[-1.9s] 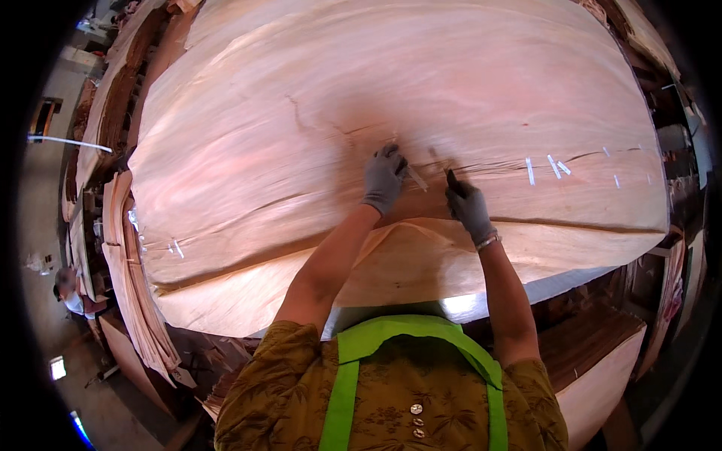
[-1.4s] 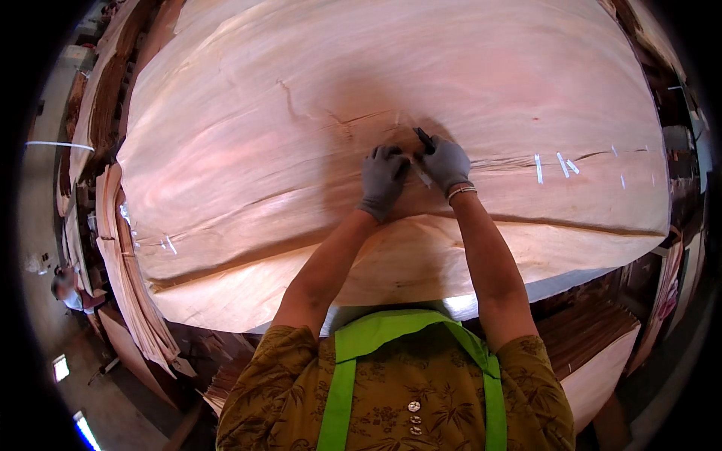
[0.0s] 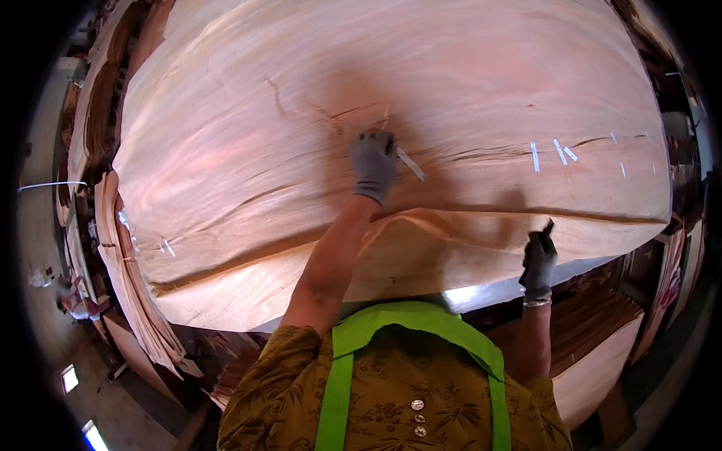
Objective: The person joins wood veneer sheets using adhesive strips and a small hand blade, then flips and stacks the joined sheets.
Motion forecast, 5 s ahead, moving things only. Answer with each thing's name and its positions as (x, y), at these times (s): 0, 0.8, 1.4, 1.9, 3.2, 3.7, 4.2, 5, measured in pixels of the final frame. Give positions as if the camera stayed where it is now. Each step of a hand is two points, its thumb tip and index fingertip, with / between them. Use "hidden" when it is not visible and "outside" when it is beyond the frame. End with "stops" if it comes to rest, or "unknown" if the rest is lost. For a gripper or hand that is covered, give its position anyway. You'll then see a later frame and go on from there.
small black hand blade: (547, 230) (563, 256) (560, 118) (560, 209) (513, 284) (547, 297) (533, 292) (507, 283)
large pale veneer sheet: (390, 149) (348, 166) (306, 125) (342, 112) (336, 132) (356, 208) (348, 228) (341, 216)
left hand: (392, 142)/(389, 137) (263, 308)/(276, 301) (179, 183)/(180, 174) (236, 248)/(251, 234) (196, 260)/(196, 252) (279, 332)/(280, 325) (296, 351)/(293, 352) unknown
right hand: (533, 233)/(531, 236) (570, 240)/(580, 237) (561, 97)/(557, 91) (573, 185)/(559, 187) (515, 266)/(504, 256) (548, 287)/(536, 282) (541, 274)/(529, 271) (515, 264)/(505, 266)

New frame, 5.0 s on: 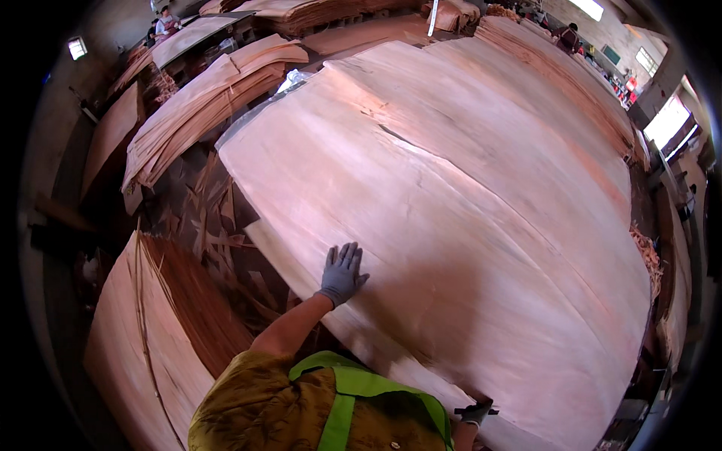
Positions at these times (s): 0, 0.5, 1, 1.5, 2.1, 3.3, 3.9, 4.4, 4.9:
small black hand blade: (476, 412) (472, 420) (493, 387) (467, 311) (294, 194) (278, 149) (253, 164) (227, 155) (227, 159)
large pale veneer sheet: (412, 276) (419, 269) (418, 260) (337, 185) stops
small pink veneer sheet with a knot: (186, 104) (186, 104) (186, 104) (186, 104) (186, 104) (186, 104) (197, 92) (200, 86) (199, 82)
right hand: (494, 400)/(484, 398) (490, 415)/(483, 412) (504, 373)/(503, 372) (461, 306)/(461, 304) (287, 194)/(288, 198) (278, 148)/(275, 152) (253, 166)/(253, 171) (229, 156)/(228, 160) (225, 153)/(224, 154)

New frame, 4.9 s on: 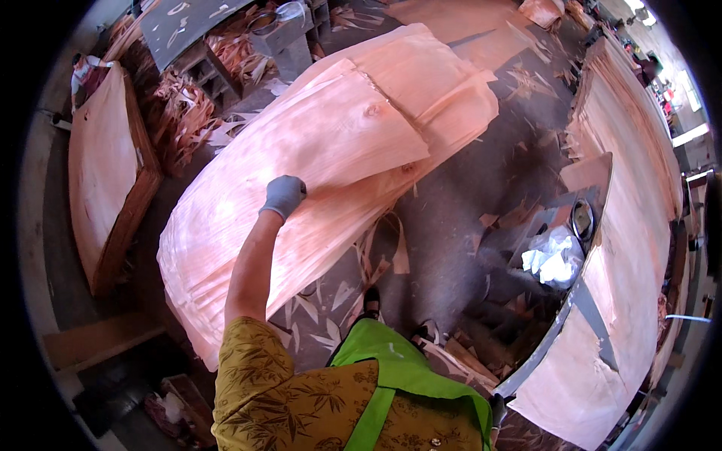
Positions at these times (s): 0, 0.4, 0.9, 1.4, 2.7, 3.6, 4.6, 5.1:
small black hand blade: (506, 402) (501, 400) (493, 396) (475, 449) (563, 444) (592, 392) (597, 405) (604, 372)
small pink veneer sheet with a knot: (302, 152) (302, 151) (389, 193) (570, 439) (591, 408) (560, 391) (559, 385) (552, 375)
left hand: (302, 193)/(301, 194) (281, 172)/(278, 171) (275, 141)/(254, 116) (622, 342)/(633, 328) (577, 427)/(580, 425) (567, 377)/(580, 358) (588, 364)/(588, 361) (571, 338)/(569, 334)
right hand: (499, 395)/(497, 396) (494, 398)/(491, 398) (490, 394)/(487, 394) (474, 444)/(472, 444) (573, 446)/(574, 435) (589, 393)/(592, 389) (594, 399)/(594, 401) (599, 372)/(599, 371)

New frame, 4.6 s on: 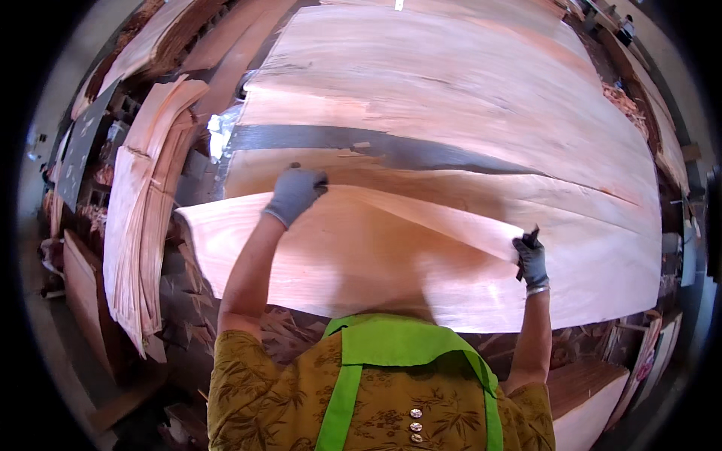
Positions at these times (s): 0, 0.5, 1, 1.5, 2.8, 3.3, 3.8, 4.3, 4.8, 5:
small black hand blade: (529, 246) (503, 188) (491, 184) (494, 178) hidden (373, 197) (456, 187) (508, 158) (404, 167) (404, 165)
small pink veneer sheet with a knot: (361, 248) (363, 242) (355, 244) (343, 235) (338, 231) (338, 231) (338, 231) (338, 231) (338, 231) (322, 236)
curved pink veneer patch: hidden hidden hidden hidden hidden hidden hidden (411, 175) (396, 174) (395, 171)
left hand: (319, 189)/(316, 186) (284, 180)/(282, 178) (281, 180)/(278, 178) (290, 156)/(285, 145) (322, 172)/(308, 153) (346, 183)/(342, 164) (347, 186)/(348, 172) (346, 189)/(347, 172) (359, 199)/(352, 175) (357, 274)/(359, 239)
right hand: (512, 238)/(514, 240) (490, 192)/(492, 192) (482, 185)/(485, 183) (483, 181)/(483, 180) (345, 181)/(346, 174) (388, 201)/(387, 198) (465, 183)/(466, 182) (512, 163)/(510, 162) (406, 176)/(410, 171) (405, 177)/(411, 171)

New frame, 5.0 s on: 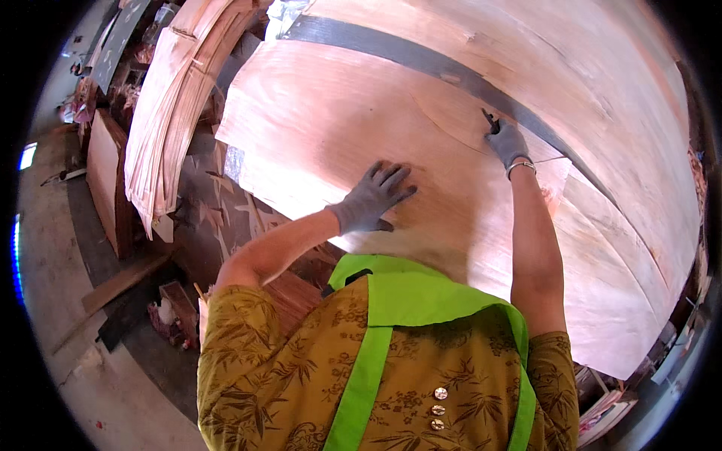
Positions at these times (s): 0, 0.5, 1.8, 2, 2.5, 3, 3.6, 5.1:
small black hand blade: (491, 121) (490, 119) (486, 124) (492, 123) (512, 120) hidden hidden (559, 194)
small pink veneer sheet with a knot: (372, 158) (377, 160) (383, 145) (376, 25) outside outside (470, 11) (470, 11)
white adhesive strip: hidden hidden hidden hidden hidden outside outside (541, 166)
left hand: (398, 220)/(415, 183) (382, 212)/(394, 197) (303, 73)/(305, 60) outside outside outside unknown
right hand: (487, 134)/(496, 130) (488, 135)/(495, 127) (482, 129)/(483, 121) (483, 128)/(486, 123) (510, 123)/(512, 123) unknown

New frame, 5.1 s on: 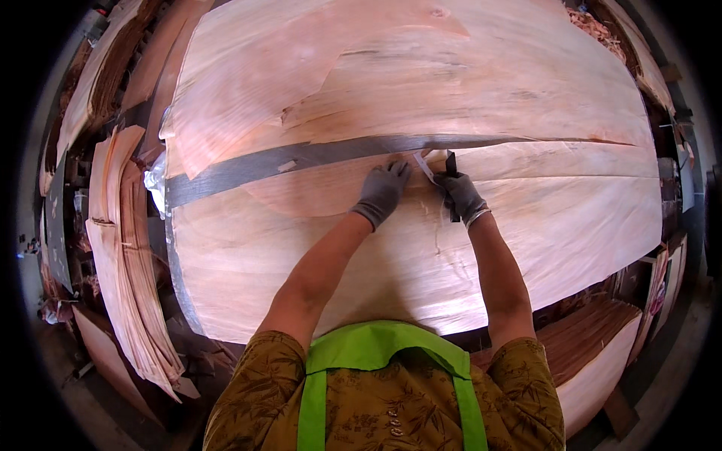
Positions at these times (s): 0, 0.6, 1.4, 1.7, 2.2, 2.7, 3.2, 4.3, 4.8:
small black hand blade: (452, 180) (438, 211) (378, 212) (369, 259) (275, 169) (282, 198) (402, 172) (421, 427) outside
white adhesive strip: hidden (419, 200) (357, 223) (338, 247) (357, 210) stops
white adhesive strip: hidden hidden hidden (343, 263) (251, 196) (294, 207) (344, 219) stops
left hand: (397, 182)/(408, 165) (418, 180)/(428, 166) (341, 226)/(354, 211) (347, 223)/(356, 208) (262, 220)/(246, 198) (272, 209)/(267, 190) (285, 235)/(273, 212) (281, 231)/(276, 213) (287, 289)/(294, 277)
right hand: (436, 175)/(436, 181) (424, 207)/(426, 215) (363, 216)/(369, 223) (358, 259)/(358, 265) (274, 184)/(279, 186) (275, 200)/(291, 201) (390, 182)/(403, 187) (418, 428)/(420, 431) outside

